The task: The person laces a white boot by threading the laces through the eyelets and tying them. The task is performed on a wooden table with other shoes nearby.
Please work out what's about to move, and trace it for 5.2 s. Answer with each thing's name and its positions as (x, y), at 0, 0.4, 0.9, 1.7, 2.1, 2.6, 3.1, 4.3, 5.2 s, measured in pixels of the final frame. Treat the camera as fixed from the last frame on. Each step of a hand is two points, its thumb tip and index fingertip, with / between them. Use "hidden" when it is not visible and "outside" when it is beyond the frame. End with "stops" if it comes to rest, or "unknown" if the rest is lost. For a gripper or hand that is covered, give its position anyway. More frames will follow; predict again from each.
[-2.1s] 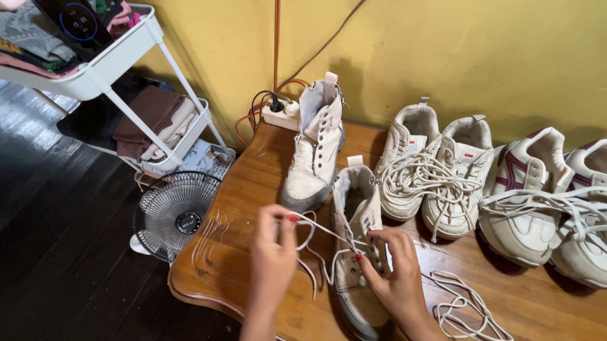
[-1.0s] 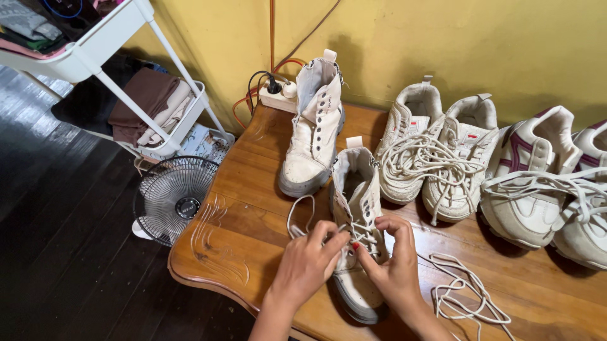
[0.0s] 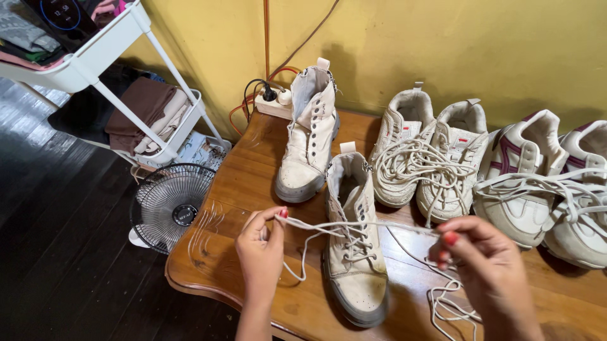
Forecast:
white shoelace: (346, 230) (356, 244) (352, 241) (358, 241) (357, 237) (362, 236) (366, 240) (361, 242) (359, 238)
left hand: (286, 216)/(285, 205) (341, 250)/(346, 221) (334, 242)/(333, 226) (347, 238)/(352, 227) (350, 238)/(349, 227) (354, 234)/(358, 227) (358, 234)/(362, 225) (326, 231)/(327, 220) (331, 237)/(334, 229)
right hand: (450, 237)/(439, 230) (396, 250)/(387, 227) (395, 250)/(387, 240) (384, 233)/(385, 225) (359, 236)/(372, 227) (365, 238)/(378, 223) (374, 238)/(373, 224) outside (398, 229)/(398, 220)

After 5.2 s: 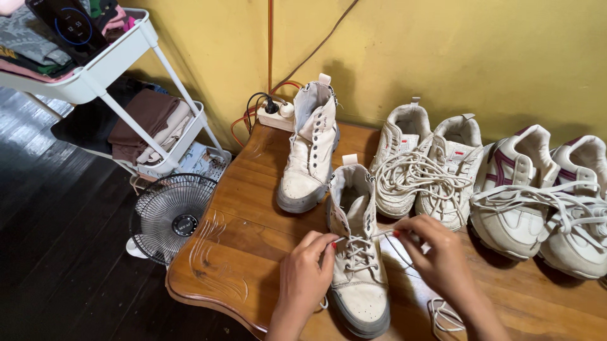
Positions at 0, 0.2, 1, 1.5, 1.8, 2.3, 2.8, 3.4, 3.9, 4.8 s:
left hand: (332, 246)/(334, 238) (331, 246)/(335, 238) (324, 233)/(324, 233) (326, 231)/(323, 223) (343, 267)/(341, 260) (348, 263)/(347, 257) (349, 257)/(349, 248) (344, 255)/(343, 248) (343, 253)/(342, 244) (345, 253)/(344, 242)
right hand: (396, 237)/(396, 229) (402, 232)/(403, 226) (406, 216)/(401, 216) (402, 214)/(400, 214) (391, 250)/(398, 222) (381, 259)/(378, 249) (381, 259)/(377, 248) (379, 263)/(375, 252) (372, 258)/(372, 248) (375, 254)/(374, 244)

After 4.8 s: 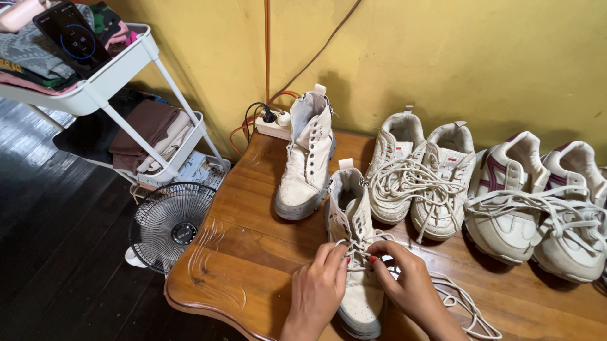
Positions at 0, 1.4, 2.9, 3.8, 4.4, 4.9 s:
left hand: (345, 260)/(343, 250) (349, 252)/(346, 242) (330, 244)/(323, 246) (338, 247)/(341, 223) (353, 241)/(337, 239) (350, 244)/(336, 242)
right hand: (375, 261)/(373, 251) (373, 246)/(371, 245) (450, 195)/(446, 186) (404, 230)/(394, 219) (373, 248)/(374, 242) (369, 248)/(369, 240)

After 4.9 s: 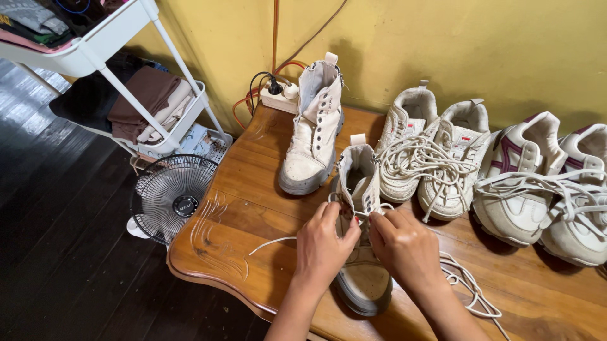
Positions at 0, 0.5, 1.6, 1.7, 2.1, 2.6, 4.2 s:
white shoelace: (364, 218) (354, 221) (311, 218) (324, 208) (367, 226) (349, 240) hidden
left hand: (354, 219)/(339, 218) (339, 209)/(336, 207) (292, 216)/(293, 207) (311, 218)/(311, 200) (345, 216)/(347, 208) (324, 218)/(334, 210) unknown
right hand: (374, 224)/(374, 217) (365, 223)/(367, 213) (328, 231)/(317, 215) (340, 218)/(326, 207) (410, 216)/(393, 209) (345, 222)/(338, 198) (382, 209)/(374, 203)

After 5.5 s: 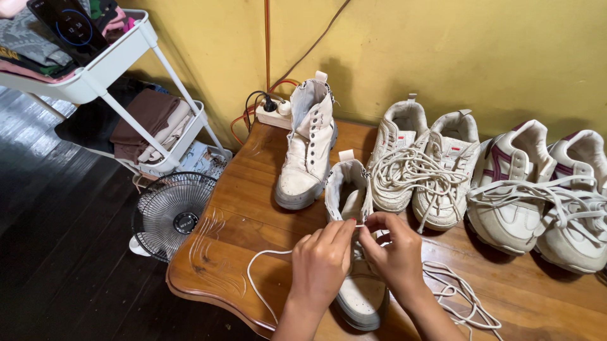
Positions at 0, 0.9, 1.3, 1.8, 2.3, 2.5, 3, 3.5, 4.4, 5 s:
left hand: (347, 237)/(351, 220) (354, 233)/(356, 222) (319, 235)/(322, 219) (332, 236)/(325, 235) (326, 232)/(327, 225) (323, 232)/(327, 224) (317, 226)/(318, 219) (341, 234)/(332, 213) (344, 230)/(331, 212) (343, 229)/(328, 210)
right hand: (363, 228)/(371, 219) (377, 227)/(375, 221) (461, 183)/(455, 186) (421, 208)/(431, 186) (381, 226)/(377, 218) (388, 219)/(386, 212) (396, 217)/(400, 210) (406, 217)/(407, 225) (424, 168)/(432, 165) (360, 235)/(359, 224)

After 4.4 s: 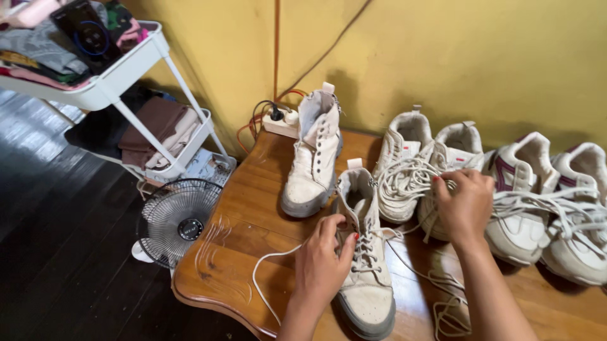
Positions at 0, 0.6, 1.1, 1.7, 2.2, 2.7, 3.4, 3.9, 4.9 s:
white shoelace: (366, 245) (361, 236) (356, 236) (355, 236) (343, 227) (351, 233) (350, 229) (351, 229) (360, 235)
left hand: (354, 234)/(342, 217) (353, 234)/(338, 214) (350, 234)/(338, 216) (346, 231)/(338, 218) (304, 212)/(308, 207) (325, 226)/(323, 217) (320, 223)/(315, 212) (325, 220)/(323, 217) (342, 242)/(342, 233)
right hand: (435, 176)/(443, 173) (370, 240)/(370, 229) (365, 238)/(365, 226) (368, 232)/(362, 220) (364, 233)/(365, 225) (369, 232)/(370, 220) (371, 234)/(373, 221) (364, 237)/(370, 222) (363, 241)/(378, 231)

